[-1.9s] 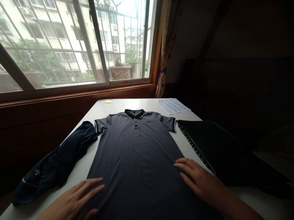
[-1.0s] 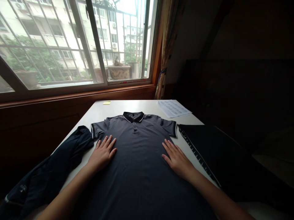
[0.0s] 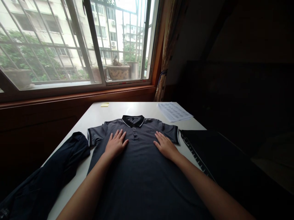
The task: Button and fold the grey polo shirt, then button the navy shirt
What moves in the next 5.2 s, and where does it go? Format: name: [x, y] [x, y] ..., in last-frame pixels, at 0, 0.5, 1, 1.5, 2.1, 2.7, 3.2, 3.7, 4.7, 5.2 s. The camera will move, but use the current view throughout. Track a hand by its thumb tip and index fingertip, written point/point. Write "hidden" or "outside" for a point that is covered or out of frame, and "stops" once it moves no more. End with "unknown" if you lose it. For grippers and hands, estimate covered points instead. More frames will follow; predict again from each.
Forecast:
grey polo shirt: [137, 167] [138, 165] [138, 165] [137, 165] [136, 163] [135, 160] [134, 160] [134, 160] [135, 160] [136, 160]
left hand: [128, 141]/[126, 133] [128, 140]/[126, 133] [130, 140]/[130, 133] [162, 136]/[161, 130] [158, 130]/[160, 126] [151, 122]/[155, 120] [155, 128]/[154, 122] [153, 124]/[151, 121] [153, 128]/[156, 124] [159, 126]/[158, 120]
right hand: [155, 141]/[156, 134] [173, 128]/[174, 126] [175, 120]/[175, 121] [173, 120]/[174, 120] [162, 124]/[162, 124] [161, 130]/[158, 127] [169, 146]/[164, 137] [169, 143]/[166, 135] [172, 144]/[164, 138] [174, 147]/[166, 140]

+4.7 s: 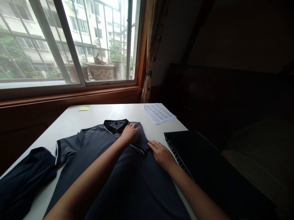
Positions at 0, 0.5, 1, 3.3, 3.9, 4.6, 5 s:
grey polo shirt: [116, 172] [117, 174] [117, 174] [117, 174] [131, 199] [128, 204] [130, 200]
left hand: [137, 134]/[140, 129] [143, 130]/[143, 123] [135, 151]/[137, 142] outside [71, 158]/[71, 149] [84, 163]/[89, 151] [75, 200]/[86, 184]
right hand: [156, 150]/[147, 143] [158, 153]/[150, 145] [158, 152]/[152, 145] [184, 198]/[174, 183] [97, 183]/[95, 169] [88, 175]/[83, 170] [97, 161]/[103, 147]

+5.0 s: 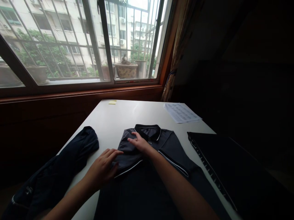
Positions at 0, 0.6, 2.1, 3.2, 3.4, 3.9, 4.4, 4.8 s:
left hand: [118, 163]/[124, 155] [107, 165]/[116, 162] [112, 171]/[121, 167] [115, 169]/[119, 165] [121, 160]/[125, 150] [128, 139]/[129, 131] [138, 140]/[138, 132] [137, 135]/[135, 127]
right hand: [128, 143]/[131, 134] [130, 139]/[131, 131] [125, 133]/[124, 130] [137, 156]/[134, 156] [137, 157]/[133, 157] [141, 162]/[133, 158] [156, 148]/[151, 143] [160, 136]/[160, 130]

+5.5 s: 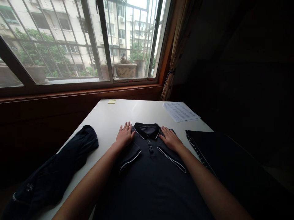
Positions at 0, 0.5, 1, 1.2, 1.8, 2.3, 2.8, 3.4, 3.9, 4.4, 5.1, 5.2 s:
left hand: [135, 132]/[132, 125] [137, 154]/[134, 142] [137, 146]/[132, 137] [137, 139]/[133, 131] [138, 137]/[135, 128] [138, 141]/[134, 131] [135, 151]/[133, 140] [135, 151]/[134, 140] [135, 143]/[133, 133] [135, 136]/[132, 127] [133, 130]/[131, 124] [131, 130]/[129, 123]
right hand: [160, 135]/[161, 128] [164, 151]/[164, 139] [164, 147]/[164, 138] [161, 141]/[163, 134] unknown

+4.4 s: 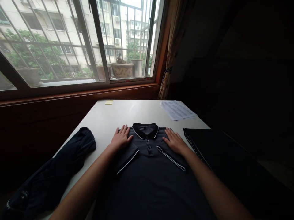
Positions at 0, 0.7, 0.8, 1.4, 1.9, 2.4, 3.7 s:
grey polo shirt: [150, 179] [150, 179] [150, 179] [149, 181] [148, 176] [141, 166] [142, 170]
left hand: [133, 136]/[130, 128] [131, 131]/[128, 124] [129, 130]/[126, 124] [118, 144]/[117, 131] [117, 138]/[117, 127] [110, 133]/[109, 125] outside
right hand: [164, 138]/[165, 130] [165, 136]/[166, 129] [168, 136]/[169, 129] [179, 145]/[179, 141] [175, 139]/[173, 135] [161, 128]/[160, 125] [184, 217]/[179, 216]

